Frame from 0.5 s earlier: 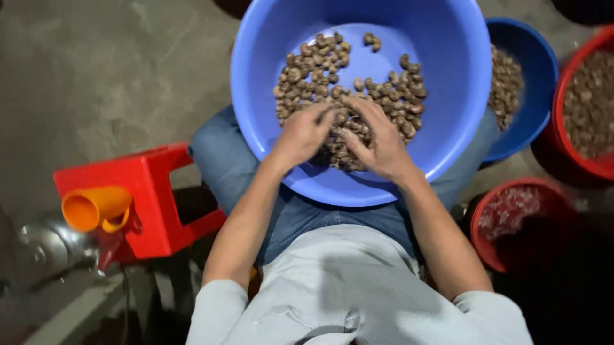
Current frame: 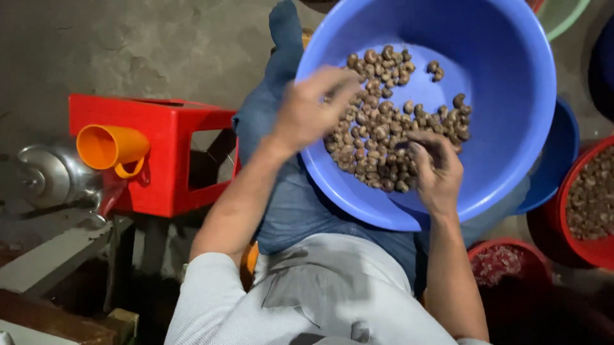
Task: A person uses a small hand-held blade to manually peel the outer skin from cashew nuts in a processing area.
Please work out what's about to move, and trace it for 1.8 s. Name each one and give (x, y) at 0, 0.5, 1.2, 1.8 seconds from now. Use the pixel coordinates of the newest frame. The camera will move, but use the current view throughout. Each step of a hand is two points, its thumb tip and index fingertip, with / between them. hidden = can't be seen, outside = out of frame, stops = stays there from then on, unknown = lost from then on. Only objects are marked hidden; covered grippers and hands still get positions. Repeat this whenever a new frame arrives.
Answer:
small dark peeling blade: (404, 146) (400, 135) (401, 132) (383, 112)
left hand: (349, 93)/(353, 81) (287, 56)/(287, 51) (305, 60)/(304, 56) outside
right hand: (415, 146)/(415, 137) (422, 149)/(426, 142) (417, 150)/(421, 143) (445, 131)/(457, 110)

